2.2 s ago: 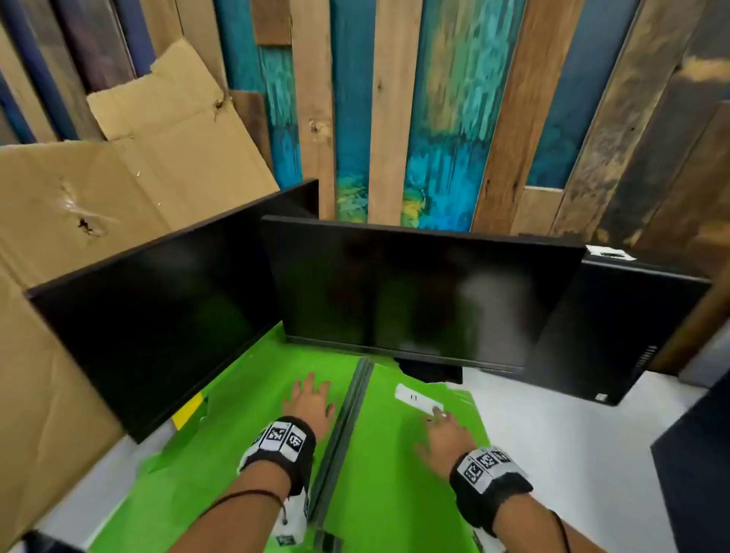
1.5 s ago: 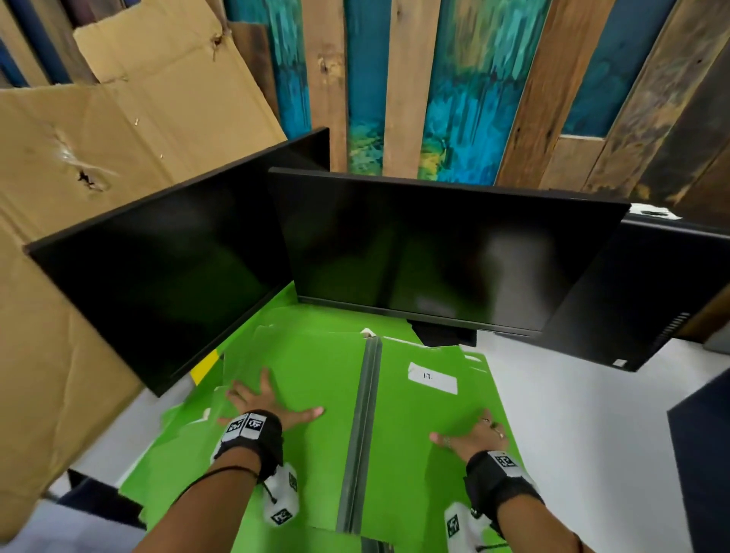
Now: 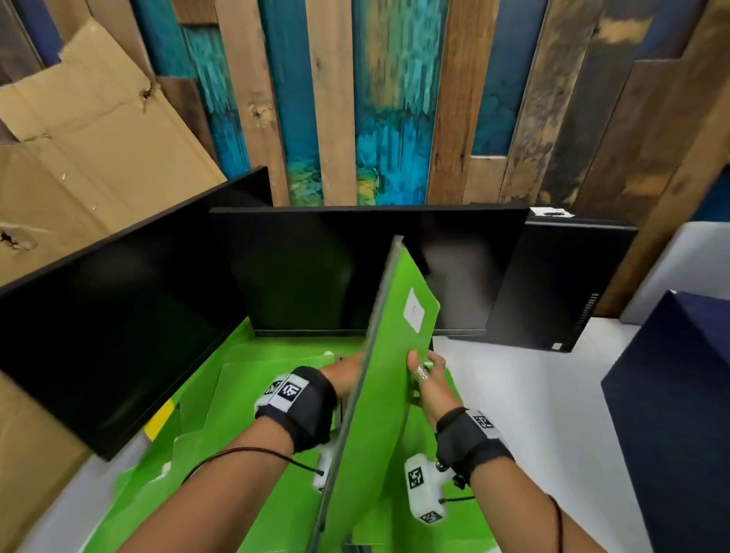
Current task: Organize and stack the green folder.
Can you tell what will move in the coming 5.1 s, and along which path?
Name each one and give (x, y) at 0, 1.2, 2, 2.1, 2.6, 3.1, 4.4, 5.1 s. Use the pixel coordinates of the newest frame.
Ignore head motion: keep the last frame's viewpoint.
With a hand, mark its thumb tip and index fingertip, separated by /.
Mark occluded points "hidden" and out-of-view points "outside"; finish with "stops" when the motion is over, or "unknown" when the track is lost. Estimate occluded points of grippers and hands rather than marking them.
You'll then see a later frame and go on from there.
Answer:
green folder with white label: (382, 388) (540, 484) (539, 477) (539, 477) (539, 477) (539, 477) hidden hidden
green folder with grey spine: (274, 479) (274, 479) (329, 457) (330, 455) (399, 423) (456, 406) (543, 483) (527, 495)
green folder with grey spine: hidden hidden hidden hidden (347, 536) (347, 536) (347, 536) (369, 451)
left hand: (363, 361)/(357, 324) (447, 437)/(444, 417) (334, 432)/(288, 405) (345, 426)/(296, 398) (410, 377)/(414, 349) (425, 362)/(408, 341) (349, 427)/(317, 392) (346, 383)/(343, 364)
right hand: (402, 347)/(418, 352) (488, 487)/(509, 441) (389, 432)/(436, 410) (385, 430)/(433, 408) (414, 366)/(415, 363) (476, 382)/(517, 372) (461, 460)/(466, 432) (464, 419)/(462, 382)

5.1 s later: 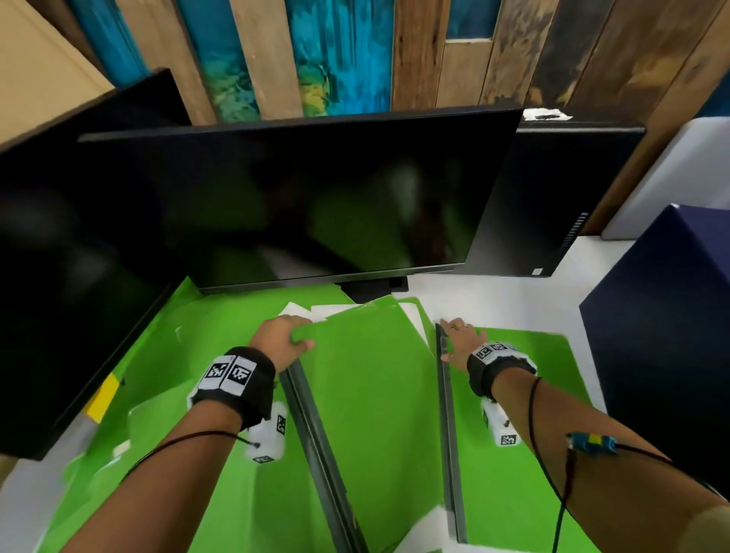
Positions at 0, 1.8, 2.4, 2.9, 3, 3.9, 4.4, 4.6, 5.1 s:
green folder with grey spine: (336, 433) hidden (543, 460) (531, 420) stops
green folder with grey spine: hidden (290, 418) (290, 418) (290, 418) (290, 418) (288, 450) (259, 435) (268, 409) (347, 333)
left hand: (313, 341)/(308, 319) (490, 240)/(454, 49) (458, 320)/(452, 322) (440, 364)/(437, 340) (406, 351)/(405, 321) (261, 345)/(228, 319) (248, 320)/(218, 339) (293, 332)/(244, 291) (356, 260)/(305, 118)
right hand: (444, 359)/(441, 321) (521, 135)/(495, 199) (462, 321)/(485, 287) (480, 387)/(501, 345) (469, 375)/(488, 338) (348, 370)/(384, 345) (390, 325)/(395, 303) (417, 298)/(415, 278) (431, 267)/(444, 247)

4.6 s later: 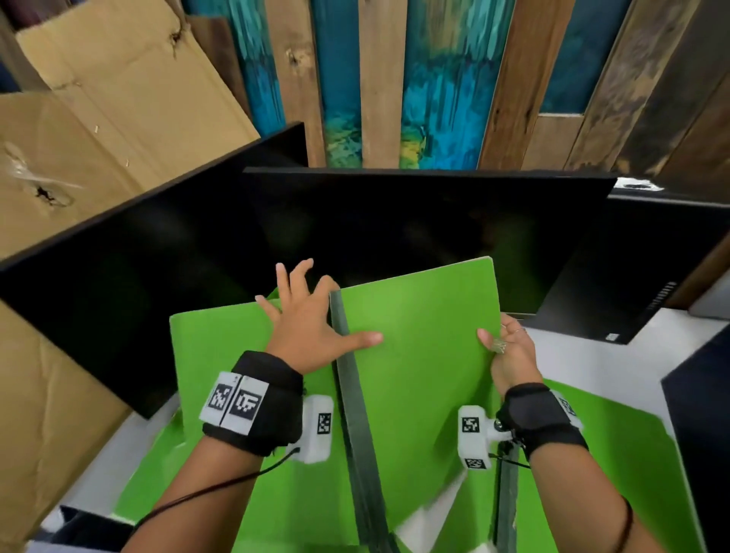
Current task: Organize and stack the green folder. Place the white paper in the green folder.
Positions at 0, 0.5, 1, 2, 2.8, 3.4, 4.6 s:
green folder with grey spine: (359, 405) (476, 334) (555, 432) (652, 488) stops
white paper marked HR: (433, 519) (433, 519) (433, 519) (411, 436) (491, 443) (599, 506) (608, 485)
green folder with grey spine: hidden hidden (392, 522) (392, 522) (392, 522) (392, 522) (386, 462)
left hand: (388, 341)/(343, 302) (463, 285)/(444, 170) (475, 363)/(464, 341) (358, 393)/(316, 365) (410, 375)/(393, 341) (502, 450)/(502, 411) (345, 365)/(334, 340)
right hand: (486, 337)/(488, 317) (515, 305)/(523, 291) (603, 388)/(620, 403) (435, 432)/(462, 393) (557, 428)/(561, 420) (560, 486)/(617, 464) (434, 394)/(464, 390)

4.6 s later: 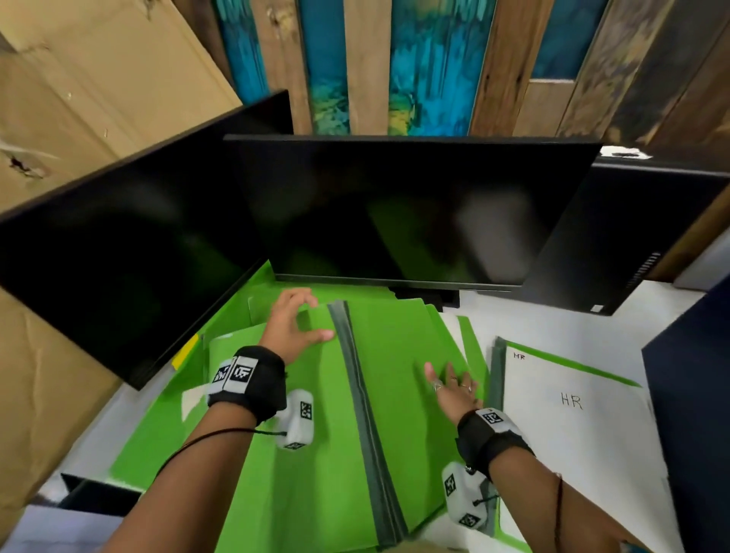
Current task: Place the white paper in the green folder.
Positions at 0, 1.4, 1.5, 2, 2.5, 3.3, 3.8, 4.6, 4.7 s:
white paper marked HR: (582, 445) (582, 445) (582, 445) (582, 445) (628, 315) hidden hidden hidden hidden
green folder with grey spine: (365, 422) (527, 386) (543, 406) (574, 458) (613, 404) (670, 350) (589, 473) (581, 449) (581, 449)
green folder with grey spine: hidden (387, 376) (387, 376) (387, 376) (387, 376) (387, 376) (387, 376) (397, 412) (397, 405)
left hand: (331, 336)/(320, 312) (472, 334)/(456, 288) (479, 359)/(466, 311) (515, 390)/(501, 371) (546, 328)/(534, 327) (518, 338)/(512, 310) (500, 427)/(483, 401) (355, 354)/(324, 341) (359, 344)/(329, 326)
right hand: (420, 363)/(449, 361) (556, 381)/(600, 404) (573, 404)/(621, 432) (590, 453)/(652, 455) (598, 410)/(670, 407) (675, 381)/outside (611, 449)/(681, 443) (398, 433)/(434, 379) (397, 428)/(433, 378)

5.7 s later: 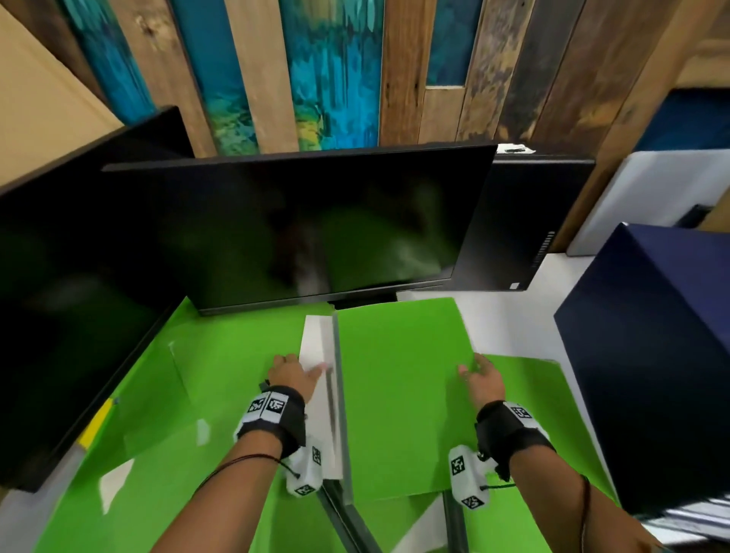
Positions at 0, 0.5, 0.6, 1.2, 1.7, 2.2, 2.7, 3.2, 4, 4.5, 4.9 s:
green folder with grey spine: (405, 399) (494, 437) (496, 440) (560, 405) (560, 405) (560, 405) (560, 405) (560, 405) hidden hidden hidden
blank white paper: (323, 393) (362, 399) (362, 384) (451, 420) (507, 428) (507, 429) (507, 429) (507, 429) hidden hidden hidden
green folder with grey spine: (336, 513) (336, 513) (336, 513) (336, 513) (344, 488) (347, 531) (463, 544) (528, 456) (561, 457) (589, 483) (589, 483)
white paper marked H.R.: hidden hidden hidden hidden hidden hidden outside outside (385, 460) (353, 398) (456, 436)
left hand: (321, 362)/(292, 362) (312, 350)/(301, 337) (300, 351)/(301, 337) (407, 393)/(399, 389) (296, 387)/(255, 366) (291, 346)/(275, 325) (384, 281)/(377, 308) (385, 313)/(369, 309) (336, 385)/(308, 385) (274, 321)/(262, 320) (377, 361)/(370, 351)
right hand: (458, 370)/(472, 359) (502, 412)/(557, 394) (505, 414)/(541, 391) (478, 411)/(517, 382) (428, 402)/(428, 373) (355, 398)/(355, 370) (369, 347)/(364, 311) (478, 338)/(509, 315) (436, 427)/(455, 376) (460, 374)/(469, 375) (482, 399)/(490, 364)

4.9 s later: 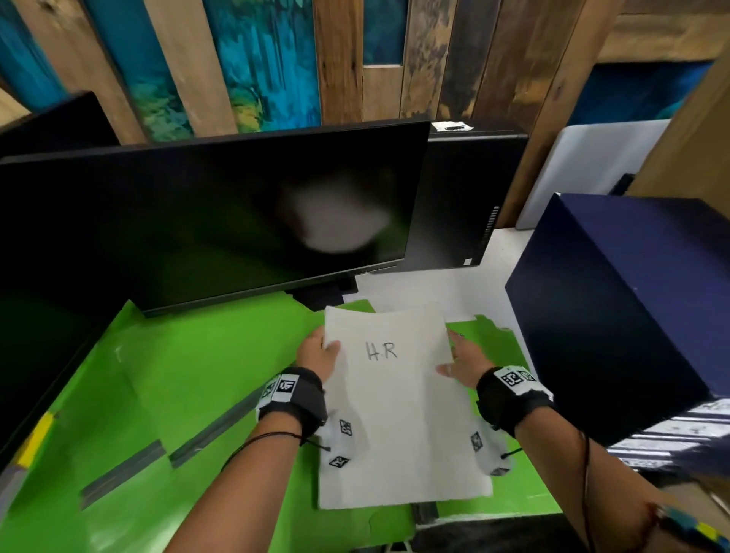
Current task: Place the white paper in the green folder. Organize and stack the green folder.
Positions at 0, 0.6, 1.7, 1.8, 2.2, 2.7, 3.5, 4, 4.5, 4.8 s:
white paper marked H.R.: (399, 405) (455, 419) (478, 467) (478, 467) (478, 467) (478, 467) (520, 409) (543, 299) hidden hidden
green folder with grey spine: (274, 456) (305, 445) (262, 410) (277, 374) (406, 314) (431, 377) (452, 349) (476, 269) (464, 293) (462, 361)
left hand: (335, 345)/(329, 336) (328, 409)/(283, 347) (308, 341)/(287, 316) (321, 300)/(302, 276) (353, 321)/(367, 323) (394, 361)/(376, 368) (422, 344)/(399, 336) (417, 287)/(384, 253) (394, 291)/(380, 262) (410, 333)/(385, 315)
right hand: (438, 371)/(445, 337) (466, 362)/(469, 331) (334, 325)/(345, 316) (355, 308)/(359, 294) (475, 333)/(457, 311) (521, 424)/(487, 403) (503, 355)/(528, 356) (498, 294)/(545, 269) (512, 297)/(545, 269) (513, 325)/(541, 298)

